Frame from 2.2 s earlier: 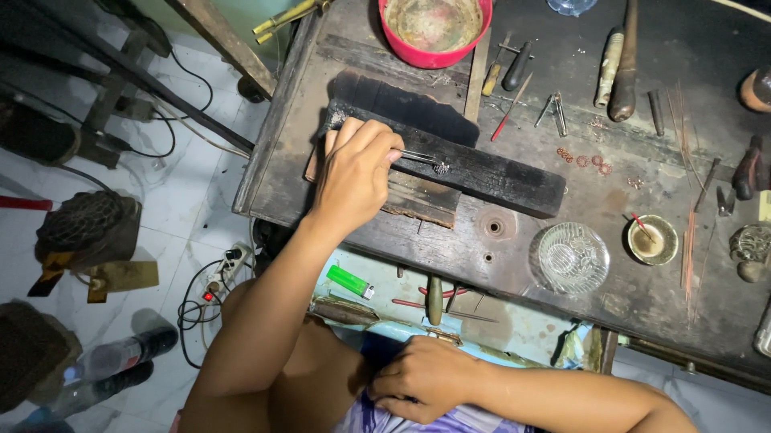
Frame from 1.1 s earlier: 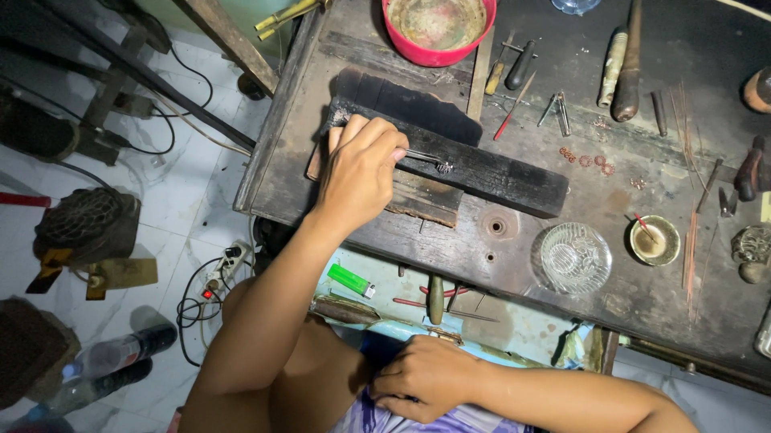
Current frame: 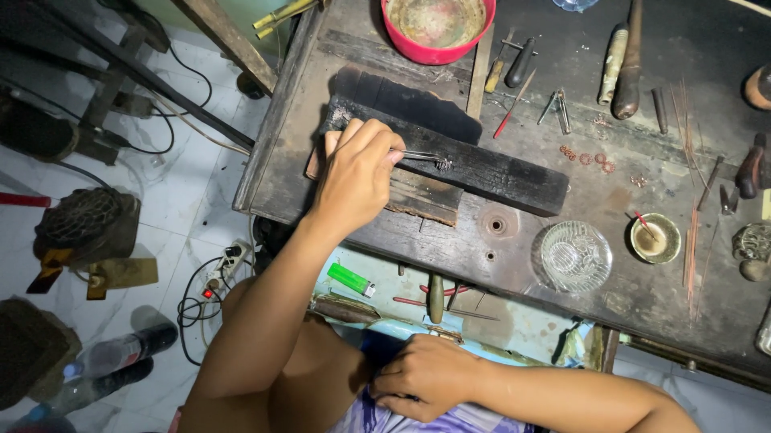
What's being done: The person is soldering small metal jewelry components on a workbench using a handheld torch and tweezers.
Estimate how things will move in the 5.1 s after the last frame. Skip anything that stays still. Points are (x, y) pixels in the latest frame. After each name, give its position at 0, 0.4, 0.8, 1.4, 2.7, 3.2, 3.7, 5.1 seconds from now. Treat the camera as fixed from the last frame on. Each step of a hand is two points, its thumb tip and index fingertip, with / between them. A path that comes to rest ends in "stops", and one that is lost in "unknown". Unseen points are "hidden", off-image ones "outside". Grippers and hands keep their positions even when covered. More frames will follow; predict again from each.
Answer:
metal tweezers: (411, 155) (412, 154) (412, 155) (415, 146) (415, 148) (413, 149) (411, 148) (564, 270)
left hand: (389, 155)/(399, 158) (391, 155)/(399, 156) (390, 153)/(399, 159) (390, 139)/(404, 149) (387, 143)/(399, 156) (387, 143)/(398, 154) (387, 143)/(398, 150) (565, 272)/(567, 266)
right hand: (377, 400)/(378, 393) (379, 401)/(377, 393) (378, 401)/(376, 393) (376, 400)/(378, 393) (376, 400)/(375, 394) (378, 401)/(376, 393) (378, 401)/(375, 393) (394, 405)/(395, 395)

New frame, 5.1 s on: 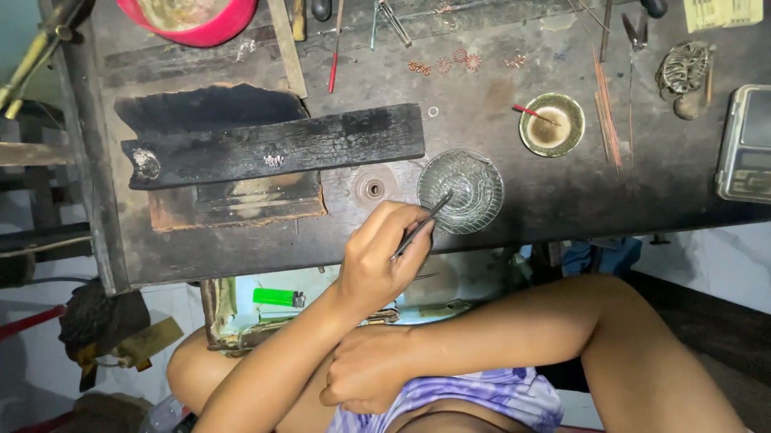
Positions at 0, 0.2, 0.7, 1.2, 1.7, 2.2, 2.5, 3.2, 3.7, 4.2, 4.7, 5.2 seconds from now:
metal tweezers: (424, 224) (423, 225) (421, 226) (320, 243) (180, 218) (189, 206) (185, 207) (179, 167) (186, 162) (188, 165) (295, 192) (198, 224)
small coiled metal jewelry piece: (273, 160) (273, 160) (273, 160) (273, 160) (273, 160) (273, 160) (273, 160) (273, 160) (273, 160) (283, 162) (382, 186) (282, 196)
left hand: (426, 226)/(425, 218) (427, 226)/(426, 216) (423, 227)/(424, 218) (325, 242)/(327, 234) (184, 209)/(184, 208) (196, 199)/(195, 198) (190, 200)/(190, 199) (184, 169)/(194, 166) (192, 166)/(200, 163) (204, 168)/(203, 163) (308, 191)/(303, 187) (210, 219)/(209, 215)
right hand: (346, 403)/(350, 390) (346, 403)/(351, 390) (348, 405)/(350, 392) (334, 414)/(339, 404) (319, 415)/(328, 400) (313, 416)/(332, 398) (313, 415)/(326, 400) (316, 417)/(329, 401) (316, 418)/(329, 402) (322, 418)/(336, 400) stops

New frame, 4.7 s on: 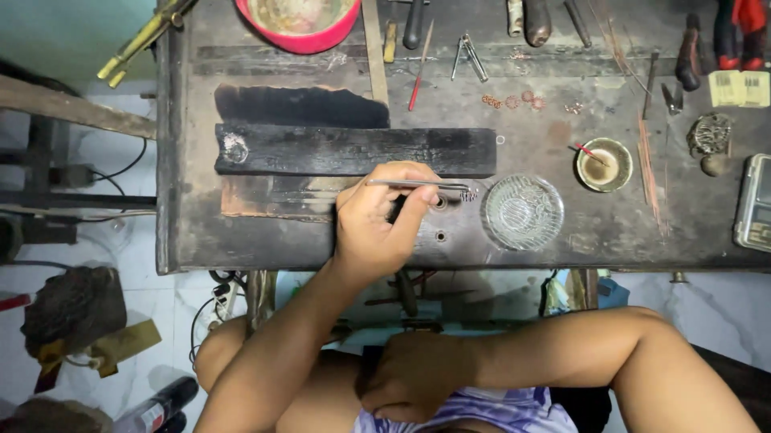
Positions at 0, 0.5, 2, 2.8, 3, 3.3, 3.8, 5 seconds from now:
metal tweezers: (416, 184) (302, 205) (493, 237) (302, 189) (295, 184) (290, 181) (279, 170) (295, 151)
small coiled metal jewelry piece: (469, 194) (362, 194) (514, 204) (372, 176) (361, 171) (353, 169) (340, 166) (344, 162)
left hand: (427, 185)/(426, 180) (315, 202)/(315, 198) (482, 240)/(495, 241) (310, 188)/(303, 186) (303, 183)/(297, 180) (300, 177)/(300, 177) (290, 164)/(288, 166) (301, 152)/(308, 151)

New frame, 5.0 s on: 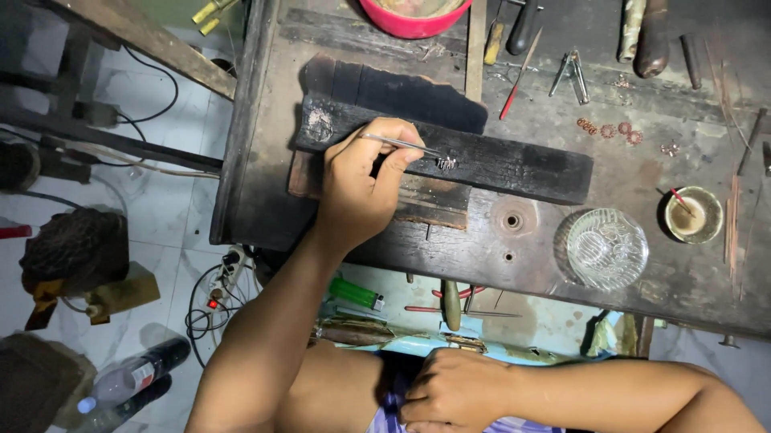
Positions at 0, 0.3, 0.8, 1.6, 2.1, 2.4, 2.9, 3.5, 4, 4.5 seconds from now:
metal tweezers: (400, 143) (398, 144) (392, 138) (414, 234) (416, 230) (417, 229) (382, 194) (392, 165) stops
left hand: (406, 145)/(415, 146) (408, 146)/(415, 145) (403, 144)/(406, 137) (422, 236)/(422, 237) (424, 233)/(425, 235) (424, 231)/(427, 235) (401, 190)/(412, 194) (405, 163)/(409, 164) stops

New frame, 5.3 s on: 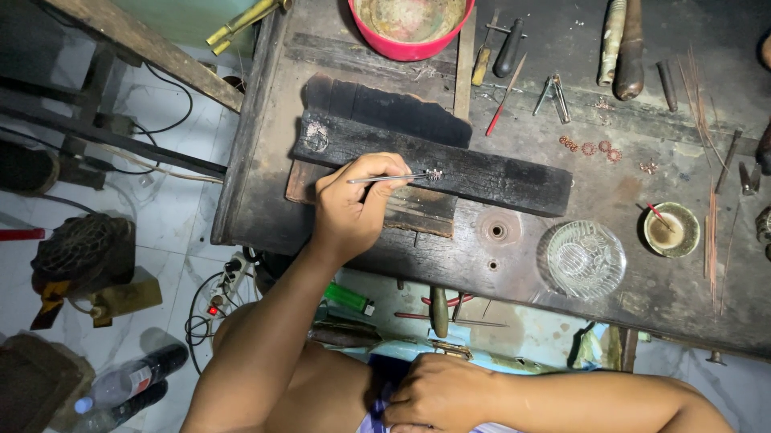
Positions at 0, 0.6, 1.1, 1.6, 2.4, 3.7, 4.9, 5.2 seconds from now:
metal tweezers: (387, 179) (387, 179) (385, 179) (405, 235) (430, 260) (430, 260) (439, 259) (428, 257)
left hand: (397, 175)/(401, 176) (397, 175)/(400, 176) (395, 176)/(398, 177) (430, 235)/(433, 235) (69, 231)/(79, 236) (221, 147)/(217, 132) (423, 266)/(413, 262) (430, 268)/(410, 268)
right hand: outside/(401, 419) outside/(398, 420) outside/(404, 419) outside/(398, 421) outside outside (401, 407)/(405, 392) (407, 396)/(408, 384)

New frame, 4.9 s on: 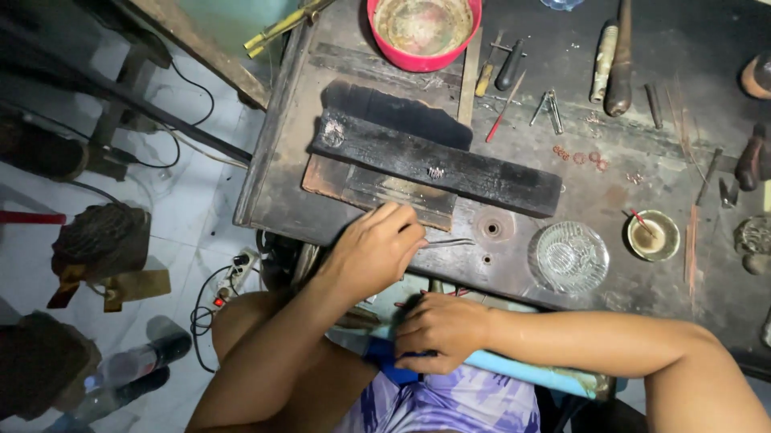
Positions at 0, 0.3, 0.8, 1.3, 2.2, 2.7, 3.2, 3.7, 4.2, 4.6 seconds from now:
metal tweezers: (436, 243) (427, 241) (414, 214) (400, 149) (406, 155) (404, 182) (399, 184) (401, 189) (401, 192) (397, 172)
small coiled metal jewelry piece: (435, 172) (435, 172) (435, 172) (435, 172) (434, 167) (435, 195) (430, 193) (431, 194) (431, 193) (429, 181)
left hand: (421, 244)/(413, 240) (428, 247)/(409, 245) (403, 217)/(415, 214) (380, 138)/(387, 145) (382, 141)/(389, 153) (381, 168)/(387, 181) (379, 172)/(387, 183) (379, 174)/(390, 186) (374, 178)/(387, 191) (368, 160)/(383, 169)
right hand: (394, 367)/(399, 358) (401, 359)/(402, 352) (403, 361)/(406, 354) (402, 359)/(406, 350) (401, 356)/(401, 349) stops

